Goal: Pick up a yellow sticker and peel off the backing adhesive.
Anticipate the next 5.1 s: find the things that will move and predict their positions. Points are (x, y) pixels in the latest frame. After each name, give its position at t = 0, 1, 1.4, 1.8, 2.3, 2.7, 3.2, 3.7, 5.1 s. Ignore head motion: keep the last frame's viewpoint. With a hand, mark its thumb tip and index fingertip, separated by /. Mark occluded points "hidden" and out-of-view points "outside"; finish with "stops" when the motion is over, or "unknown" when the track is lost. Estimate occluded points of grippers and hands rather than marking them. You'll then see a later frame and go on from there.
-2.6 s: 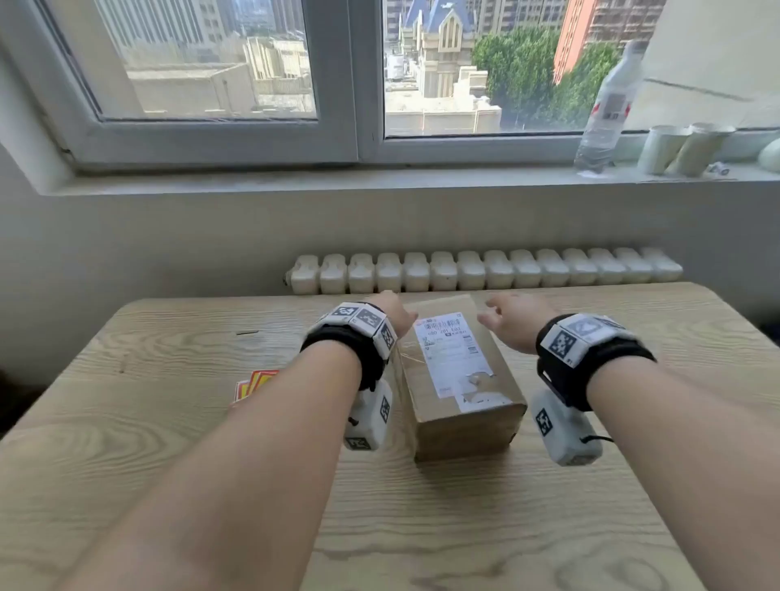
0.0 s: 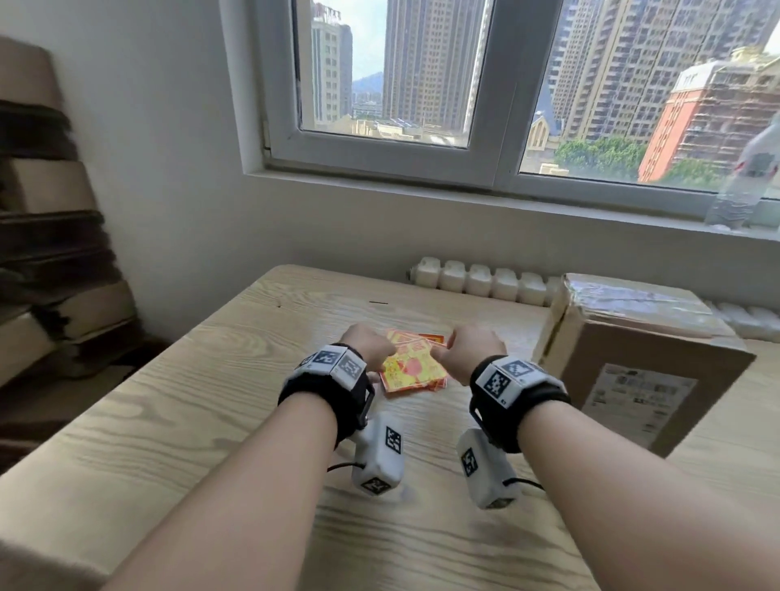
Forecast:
yellow and red fragile sticker: (412, 366) (429, 351) (475, 403) (520, 467) (538, 487) (549, 494) (555, 502) (556, 511) (550, 465)
left hand: (393, 349)/(394, 353) (383, 345)/(390, 354) (423, 375)/(418, 366) (509, 392)/(503, 394) (512, 424)/(510, 436) (516, 438)/(519, 450) (521, 455)/(519, 464) (518, 445)/(520, 453) (412, 453)/(425, 445)
right hand: (429, 348)/(447, 356) (473, 343)/(462, 347) (508, 358)/(499, 365) (519, 399)/(502, 392) (530, 427)/(510, 421) (538, 435)/(520, 431) (541, 441)/(523, 439) (539, 451)/(524, 423) (595, 448)/(599, 434)

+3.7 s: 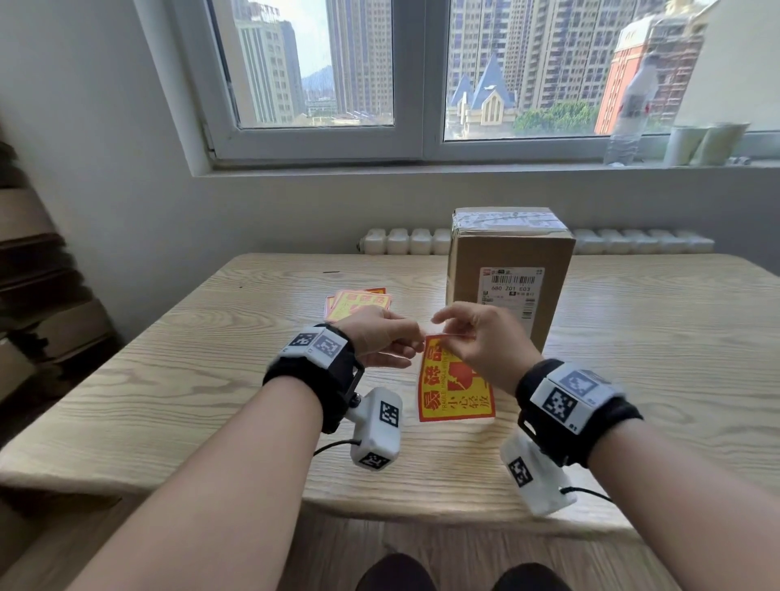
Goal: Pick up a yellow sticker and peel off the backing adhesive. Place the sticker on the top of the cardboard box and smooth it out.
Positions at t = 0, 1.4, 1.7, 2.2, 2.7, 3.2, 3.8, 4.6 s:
yellow and red fragile sticker: (456, 379) (451, 349) (469, 344) (495, 294) (529, 188) (504, 208) (505, 216) (505, 225)
white sticker backing paper: hidden (390, 364) (377, 381) (387, 383) (398, 384) stops
left hand: (424, 338)/(424, 342) (355, 369)/(362, 359) (351, 375)/(342, 367) (483, 279)/(454, 276) (482, 198)/(495, 187) (495, 215)/(483, 198) (491, 219)/(483, 199) (475, 201)/(465, 201)
right hand: (440, 339)/(430, 323) (482, 331)/(480, 318) (487, 323)/(484, 305) (517, 274)/(520, 248) (563, 194)/(571, 181) (531, 224)/(532, 204) (510, 222)/(531, 209) (527, 206)/(543, 190)

